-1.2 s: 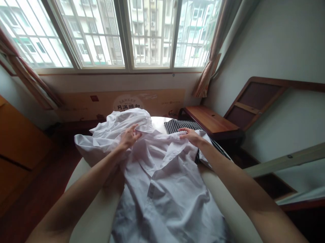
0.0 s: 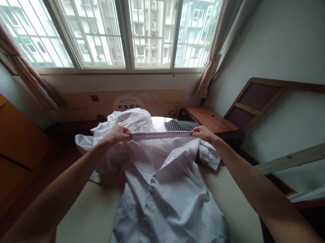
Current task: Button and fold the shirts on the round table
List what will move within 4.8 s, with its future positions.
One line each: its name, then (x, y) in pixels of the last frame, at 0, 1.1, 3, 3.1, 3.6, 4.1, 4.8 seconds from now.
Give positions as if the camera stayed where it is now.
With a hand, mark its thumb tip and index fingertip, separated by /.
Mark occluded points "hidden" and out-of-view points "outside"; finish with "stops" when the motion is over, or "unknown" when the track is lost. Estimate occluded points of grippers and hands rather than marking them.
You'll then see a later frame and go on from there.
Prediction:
white short-sleeved button-up shirt: (156, 185) (159, 178) (163, 200) (163, 200) (162, 188) (162, 184) (163, 181)
left hand: (132, 137)/(131, 136) (154, 136)/(154, 137) outside (132, 228)/(138, 218) (158, 131)/(152, 131) (149, 128)/(146, 129) (152, 133)/(150, 131)
right hand: (189, 136)/(191, 135) (165, 146)/(165, 144) outside/(182, 240) (183, 165)/(178, 160) (179, 135)/(180, 132) (163, 128)/(165, 126) (172, 128)/(173, 124)

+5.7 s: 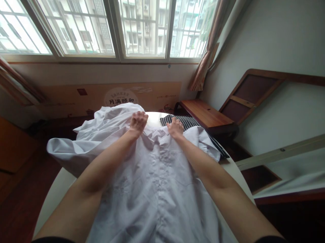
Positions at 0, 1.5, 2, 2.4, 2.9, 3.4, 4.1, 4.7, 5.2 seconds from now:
left hand: (148, 119)/(147, 119) (149, 138)/(150, 137) (150, 134)/(150, 135) (154, 131)/(153, 132) (153, 134)/(154, 134) stops
right hand: (169, 122)/(173, 120) (164, 130)/(164, 132) (158, 134)/(159, 132) (160, 132)/(160, 132) (156, 134)/(155, 134) stops

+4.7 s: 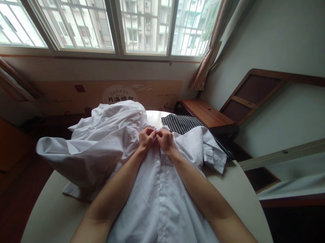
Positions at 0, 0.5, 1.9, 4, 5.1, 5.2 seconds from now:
left hand: (155, 132)/(154, 132) (156, 133)/(155, 133) (156, 145)/(156, 145) (155, 142)/(155, 146) stops
right hand: (157, 134)/(156, 135) (157, 132)/(157, 134) (161, 142)/(160, 145) (156, 143)/(155, 143) (156, 144)/(157, 144) (156, 144)/(158, 144)

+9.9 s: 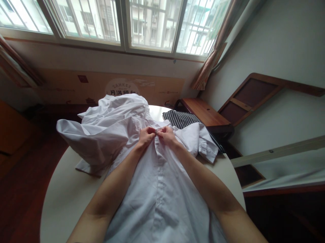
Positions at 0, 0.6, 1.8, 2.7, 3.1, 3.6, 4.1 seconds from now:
white short-sleeved button-up shirt: (159, 173) (158, 177) (159, 183) stops
left hand: (154, 134)/(156, 132) (159, 153)/(159, 142) (155, 155)/(154, 151) (156, 151)/(156, 152) stops
right hand: (157, 131)/(161, 131) (160, 164)/(159, 148) (166, 150)/(166, 152) (161, 149)/(160, 151) (160, 149)/(159, 151) (161, 151)/(157, 151) (158, 152)/(156, 152)

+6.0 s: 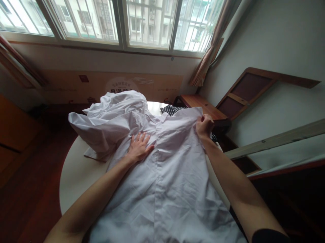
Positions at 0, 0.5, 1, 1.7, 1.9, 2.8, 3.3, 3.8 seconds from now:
white short-sleeved button-up shirt: (159, 165) (158, 168) (158, 167) (158, 156) (158, 158) stops
left hand: (154, 146)/(150, 136) (154, 145)/(150, 135) (151, 144)/(148, 144) (155, 148)/(153, 147) (153, 148)/(154, 149) stops
right hand: (199, 119)/(197, 119) (163, 153)/(160, 144) (163, 154)/(165, 157) (161, 146)/(160, 144) (160, 150)/(160, 146) (157, 146)/(158, 144) stops

